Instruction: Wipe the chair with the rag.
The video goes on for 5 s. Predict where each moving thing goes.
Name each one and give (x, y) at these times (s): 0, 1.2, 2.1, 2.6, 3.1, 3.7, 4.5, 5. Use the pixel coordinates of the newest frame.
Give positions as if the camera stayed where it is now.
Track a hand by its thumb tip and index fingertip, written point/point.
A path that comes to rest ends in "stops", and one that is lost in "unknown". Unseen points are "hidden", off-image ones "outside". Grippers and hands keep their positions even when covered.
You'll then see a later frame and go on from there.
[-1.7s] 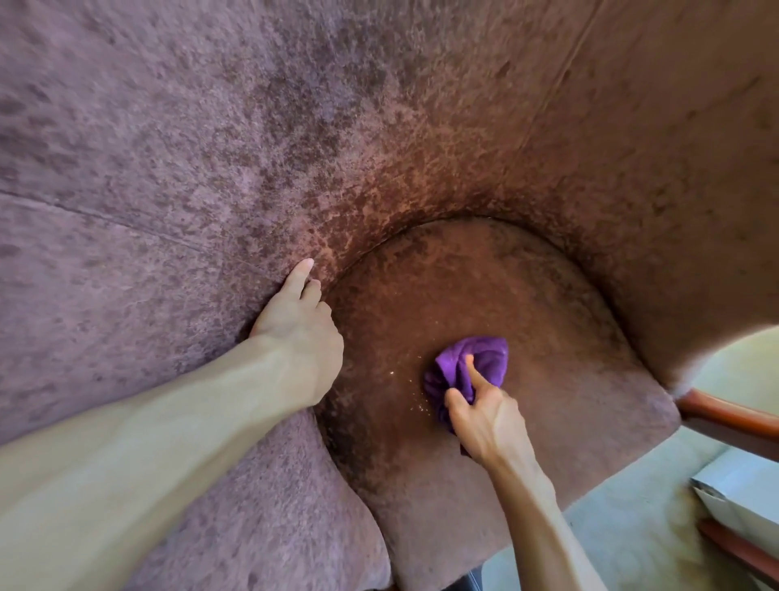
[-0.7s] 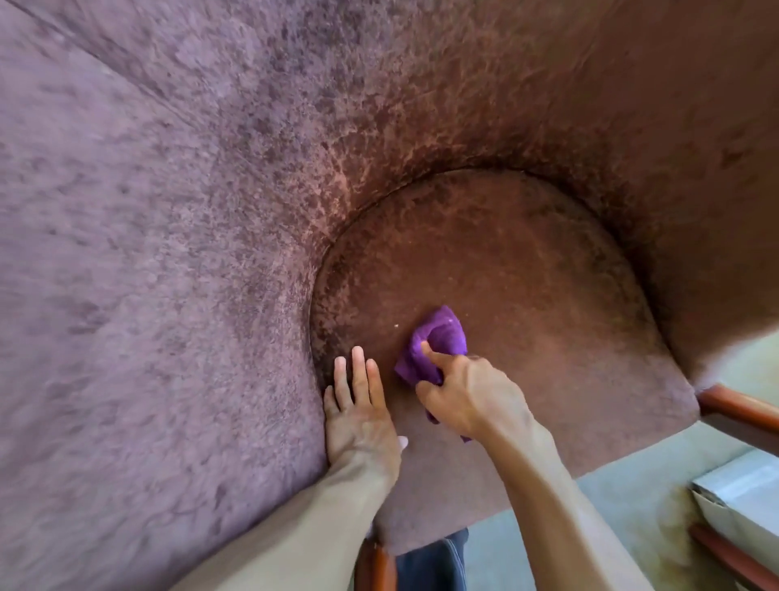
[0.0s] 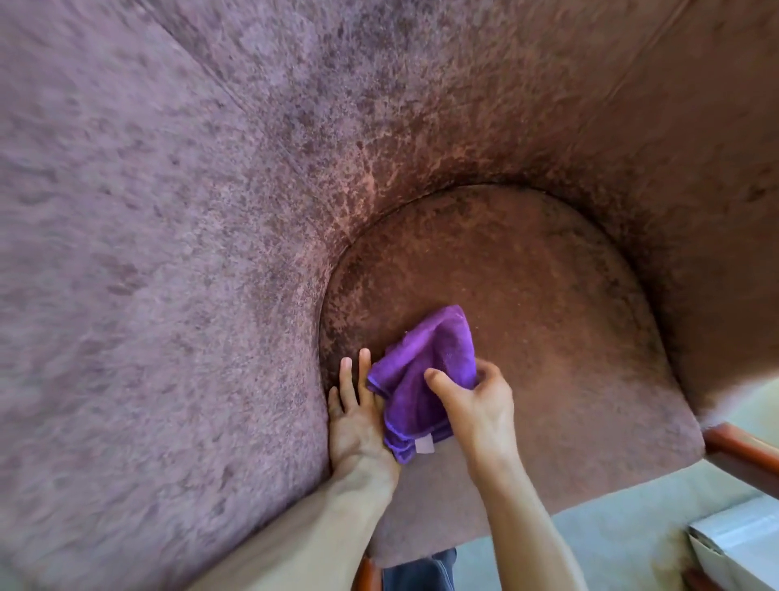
purple rag: (426, 370) (463, 278) hidden hidden (463, 353) (440, 346) (495, 333) (527, 325)
left hand: (385, 413)/(384, 366) (403, 439)/(372, 363) (396, 431)/(370, 362) (403, 439)/(370, 365) stops
right hand: (431, 375)/(454, 362) (447, 335)/(456, 268) unknown

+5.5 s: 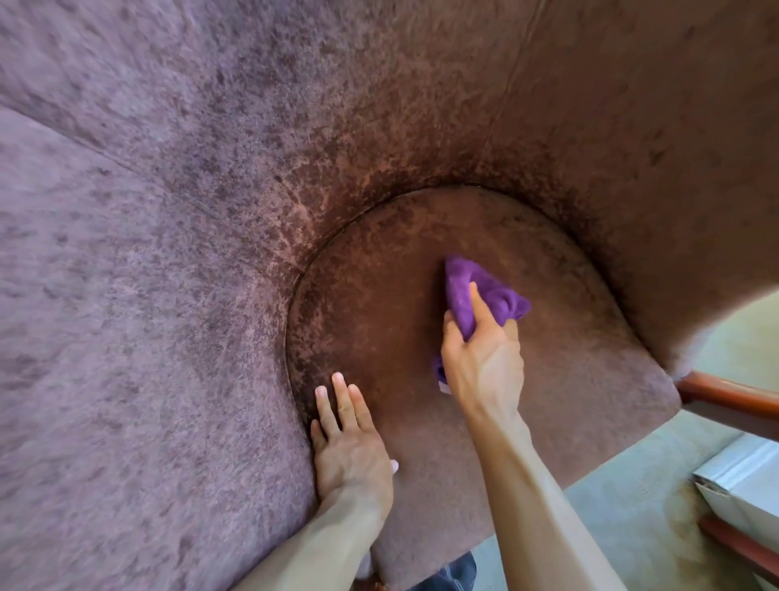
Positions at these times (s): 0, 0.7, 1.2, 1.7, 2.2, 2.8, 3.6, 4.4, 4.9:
purple rag: (480, 305) (400, 321) (369, 294) (544, 309) (447, 359) (417, 332) (459, 291) (407, 316) (380, 359)
left hand: (395, 455)/(343, 387) (394, 453)/(345, 385) (364, 435)/(348, 385) (373, 318)/(404, 263) (379, 273)/(413, 247) (381, 271)/(415, 248) (377, 261)/(418, 246) (357, 254)/(417, 242) (368, 259)/(415, 244)
right hand: (452, 314)/(472, 278) (374, 346)/(391, 310) (341, 325)/(358, 283) (515, 308)/(549, 285) (446, 366)/(448, 329) (380, 351)/(409, 304) (433, 302)/(454, 272) (385, 340)/(407, 290) (355, 401)/(373, 342)

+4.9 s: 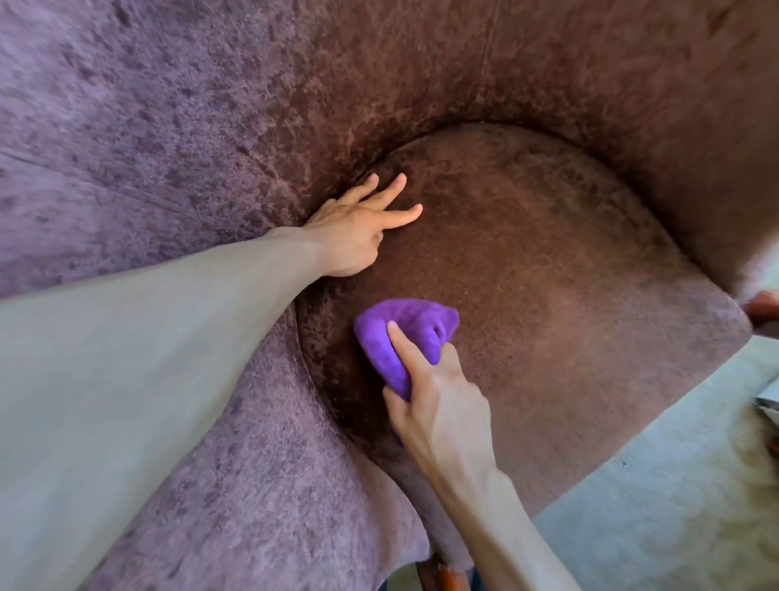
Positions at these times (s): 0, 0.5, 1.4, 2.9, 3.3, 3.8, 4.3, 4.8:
purple rag: (403, 339) (350, 347) (431, 381) (495, 223) (395, 352) (440, 160) (365, 238) (483, 311)
left hand: (370, 230)/(420, 204) (369, 229)/(419, 202) (370, 229)/(420, 201) (355, 210)/(407, 199) (330, 249)/(354, 238) (339, 267)/(351, 210) (322, 274)/(333, 271) (465, 310)/(462, 273)
right hand: (384, 389)/(392, 321) (369, 385)/(345, 340) (397, 420)/(420, 357) (446, 260)/(489, 206) (376, 379)/(376, 337) (384, 163)/(439, 151) (349, 278)/(344, 222) (489, 342)/(474, 283)

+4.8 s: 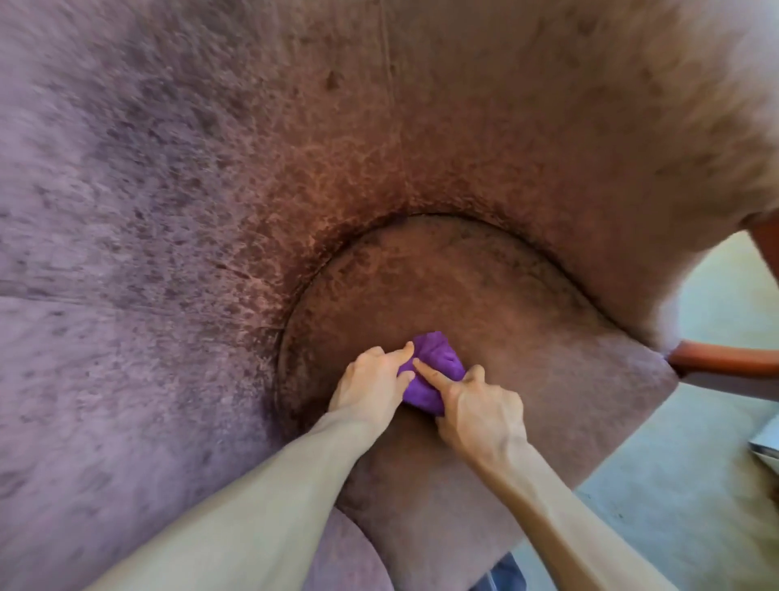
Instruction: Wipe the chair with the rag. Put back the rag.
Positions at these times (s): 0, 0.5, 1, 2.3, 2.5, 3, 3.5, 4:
purple rag: (428, 370) (480, 374) hidden hidden hidden hidden hidden hidden
left hand: (412, 370)/(412, 337) (454, 344)/(460, 335) unknown
right hand: (435, 397)/(419, 347) (489, 381)/(494, 340) unknown

